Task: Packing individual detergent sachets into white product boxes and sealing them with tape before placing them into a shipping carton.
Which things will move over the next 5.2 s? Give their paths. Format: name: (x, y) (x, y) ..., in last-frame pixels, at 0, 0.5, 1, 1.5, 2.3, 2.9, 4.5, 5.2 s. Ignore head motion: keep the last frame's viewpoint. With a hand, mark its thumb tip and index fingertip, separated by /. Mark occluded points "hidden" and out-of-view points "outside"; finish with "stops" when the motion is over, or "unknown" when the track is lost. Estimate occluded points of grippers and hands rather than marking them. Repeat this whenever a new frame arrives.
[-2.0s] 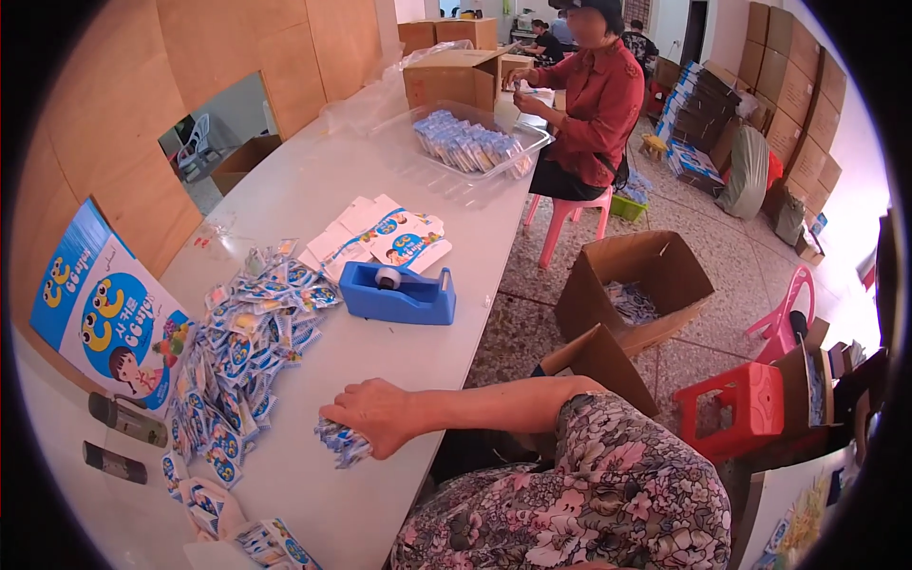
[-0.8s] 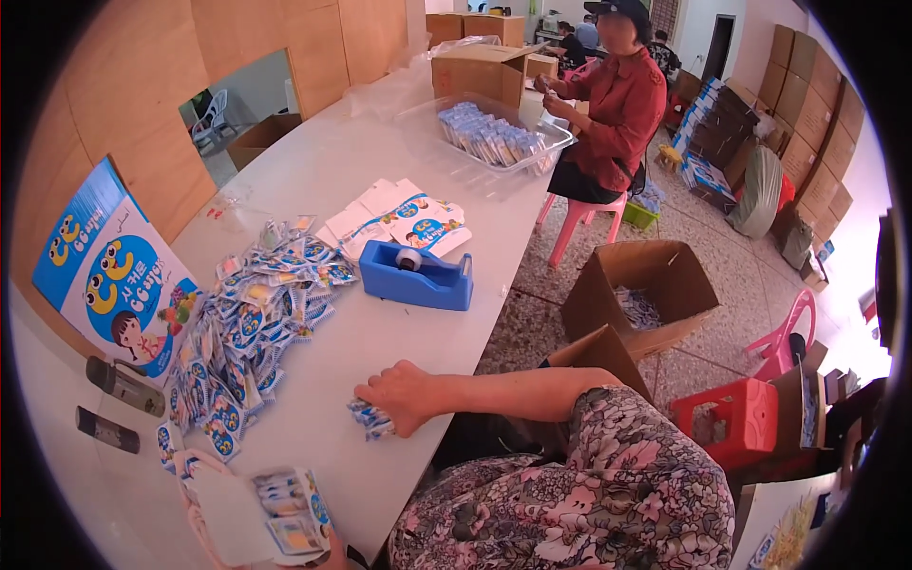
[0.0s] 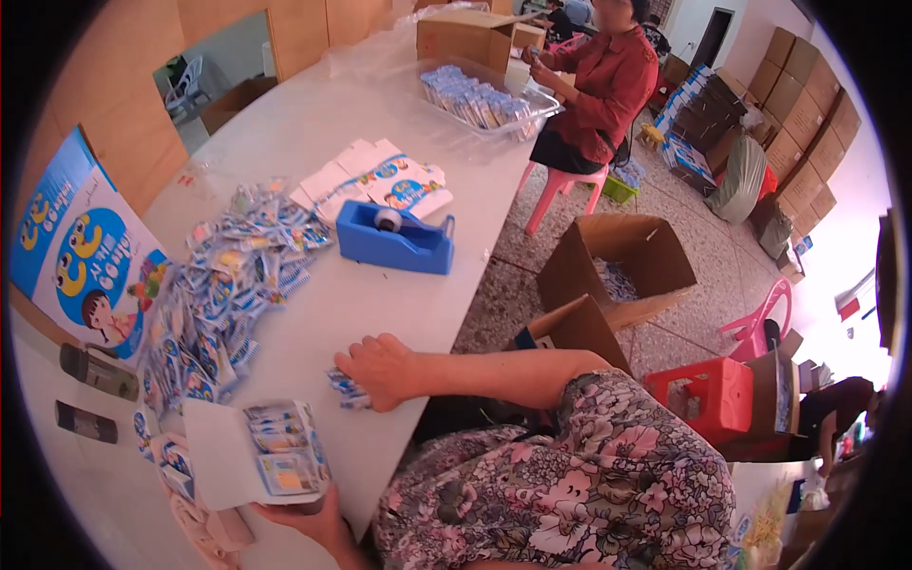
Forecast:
stack of blue and white sachets: (351, 386) (348, 397) (324, 368) (270, 450) (279, 441) (269, 456) (283, 459) hidden
white product box with blue logo: (284, 450) (284, 457) (284, 457) (276, 465) (279, 447) (274, 457) (289, 461) (299, 469)
left hand: (317, 488)/(248, 496) (398, 563)/(373, 532) (344, 551)/(327, 546) (321, 474)/(273, 465) (340, 462)/(288, 444) (345, 451)/(282, 422) (350, 470)/(309, 425) (370, 531)/(341, 499)
right hand: (372, 396)/(353, 363) (375, 396)/(349, 367) (339, 401)/(305, 342) (278, 453)/(252, 423) (272, 397)/(257, 383) (276, 423)/(254, 398) (232, 460)/(240, 471) (280, 497)/(259, 496)

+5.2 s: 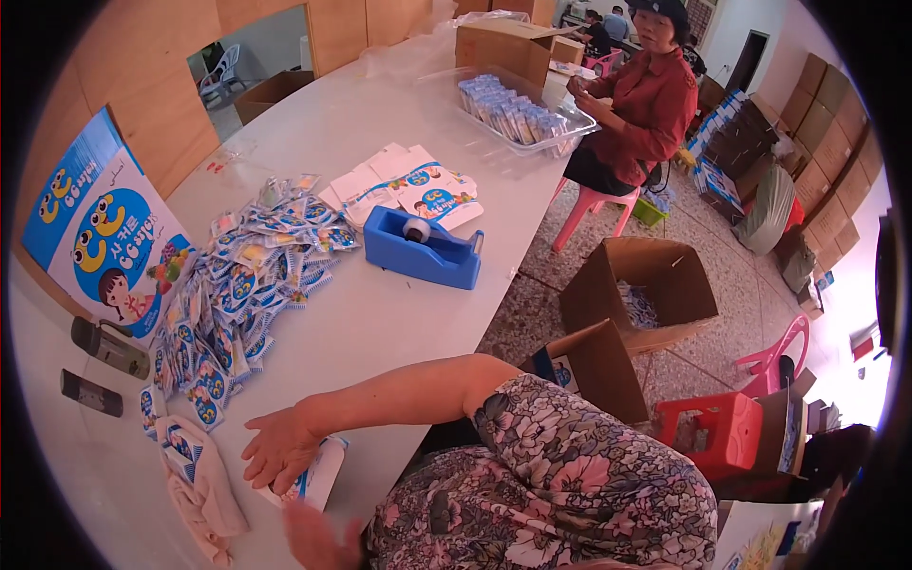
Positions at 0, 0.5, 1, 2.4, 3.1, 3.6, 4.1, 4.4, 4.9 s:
white product box with blue logo: (304, 467) (304, 469) (288, 442) (288, 439) (337, 395) (395, 290) stops
piece of clear tape: hidden hidden hidden hidden hidden (461, 237) (484, 237) (488, 316) (432, 311)
left hand: (367, 534)/(341, 501) (320, 506)/(299, 477) (323, 479)/(287, 448) (323, 481)/(299, 464) (362, 423)/(328, 418) (423, 315)/(388, 298) (421, 314)/(388, 297) (420, 315)/(387, 298) (418, 323)/(394, 304)
right hand: (281, 493)/(260, 488) (358, 468)/(304, 470) (339, 444)/(286, 437) (342, 443)/(306, 440) (450, 222)/(452, 213) (466, 233)/(469, 241) (504, 235)/(496, 232) (480, 297)/(484, 307) (428, 303)/(435, 317)

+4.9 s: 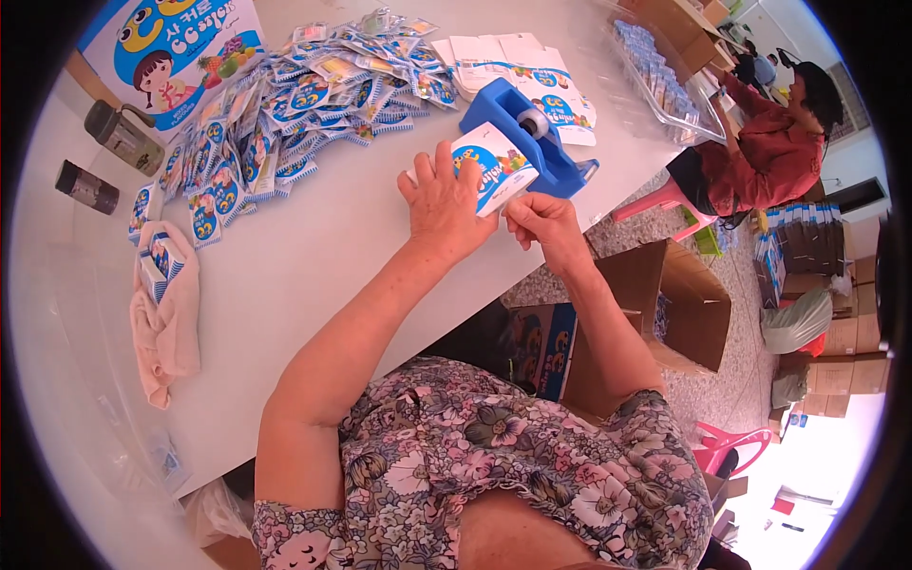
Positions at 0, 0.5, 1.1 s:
white product box with blue logo: (479, 170) (477, 174) (431, 259)
left hand: (483, 215)/(469, 184) (472, 221)/(465, 181) (425, 288)/(434, 227)
right hand: (509, 201)/(508, 219) (505, 217)/(525, 216) (456, 299)/(436, 209)

